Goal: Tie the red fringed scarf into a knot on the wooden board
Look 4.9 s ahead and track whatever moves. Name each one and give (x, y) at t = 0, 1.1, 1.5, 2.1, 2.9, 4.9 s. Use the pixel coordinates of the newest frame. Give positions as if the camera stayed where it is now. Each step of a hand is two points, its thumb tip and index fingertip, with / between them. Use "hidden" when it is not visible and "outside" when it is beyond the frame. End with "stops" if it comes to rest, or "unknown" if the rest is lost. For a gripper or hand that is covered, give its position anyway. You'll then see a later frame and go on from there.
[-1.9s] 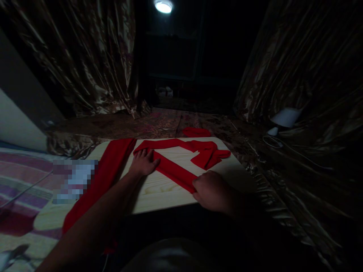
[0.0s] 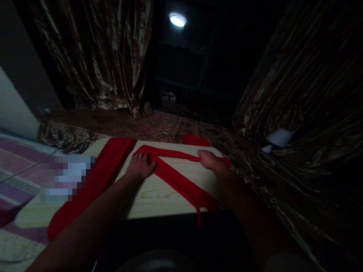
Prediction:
left hand: (156, 162)/(148, 158) (156, 162)/(146, 153) (156, 162)/(148, 152) (156, 162)/(149, 155) (154, 165)/(150, 159) (145, 168)/(149, 162)
right hand: (202, 159)/(199, 156) (204, 159)/(202, 155) (207, 151)/(206, 148) (206, 157)/(204, 154) (207, 157)/(207, 149) unknown

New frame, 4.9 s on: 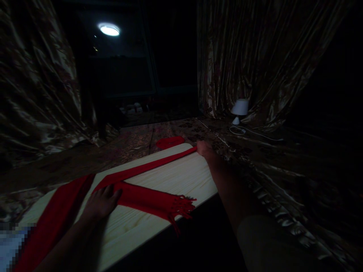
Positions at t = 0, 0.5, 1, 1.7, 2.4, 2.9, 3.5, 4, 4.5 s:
red fringed scarf: (152, 165) (153, 165) (147, 167) (141, 165) (139, 167) (148, 164) (146, 164) (140, 157) (142, 160)
left hand: (113, 200)/(118, 190) (117, 198)/(119, 190) (121, 192)/(118, 185) (118, 182)/(118, 178) (128, 182)/(121, 173) unknown

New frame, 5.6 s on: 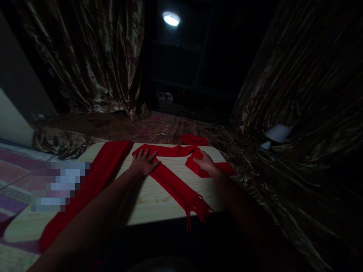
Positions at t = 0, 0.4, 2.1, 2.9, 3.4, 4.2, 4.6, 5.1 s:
red fringed scarf: (179, 151) (179, 151) (195, 168) (194, 172) (171, 166) (170, 178) (169, 179) (168, 180)
left hand: (160, 161)/(156, 151) (160, 161)/(156, 151) (200, 175)/(203, 173) (185, 176)/(187, 175) unknown
right hand: (193, 159)/(196, 151) (211, 179)/(210, 171) (199, 156)/(201, 161) (199, 154)/(193, 149) (199, 150)/(197, 146) (203, 150)/(201, 148) (201, 153)/(201, 146) (207, 152)/(205, 151)

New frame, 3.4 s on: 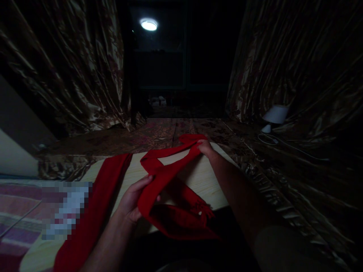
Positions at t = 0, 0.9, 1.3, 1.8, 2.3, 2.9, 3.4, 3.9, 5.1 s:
red fringed scarf: (173, 170) (172, 182) (173, 183) (172, 185) (170, 184) (166, 182) (165, 181) (165, 183) (173, 186)
right hand: (198, 148)/(195, 145) (201, 148)/(199, 145) (200, 151)/(199, 144) (205, 149)/(204, 148) (201, 151)/(197, 149) (205, 151)/(201, 150) (191, 158)/(187, 155) (172, 178)/(167, 178) (202, 149)/(198, 147)

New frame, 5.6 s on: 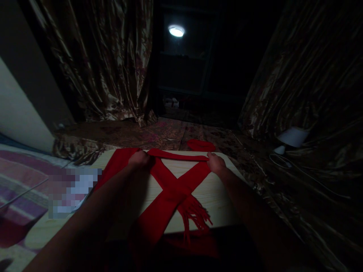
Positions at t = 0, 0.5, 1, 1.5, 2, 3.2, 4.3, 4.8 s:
red fringed scarf: (178, 190) (177, 189) (182, 180) (185, 179) (182, 177) (185, 174) (186, 172) (182, 172)
left hand: (150, 157)/(147, 161) (165, 172)/(165, 161) (181, 182)/(182, 170) (181, 182)/(186, 168) (189, 201)/(191, 178) (178, 177)/(179, 175) (185, 174)/(182, 178) unknown
right hand: (209, 161)/(207, 157) (194, 171)/(194, 162) (187, 174)/(187, 164) (189, 192)/(193, 186) (193, 187)/(191, 186) (196, 191)/(192, 189) (197, 179)/(198, 179) (170, 213)/(170, 204)

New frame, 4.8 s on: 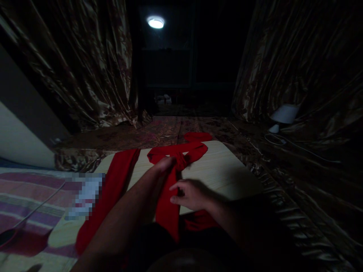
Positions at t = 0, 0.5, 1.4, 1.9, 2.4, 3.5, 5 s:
red fringed scarf: (178, 162) (177, 163) (180, 162) (183, 158) (185, 159) (187, 167) (187, 168)
right hand: (171, 199)/(171, 192) (188, 201)/(182, 192) (178, 184)/(173, 173) (193, 183)/(188, 182) (195, 163)/(195, 162) (213, 166)/(209, 163) (240, 165)/(237, 162)

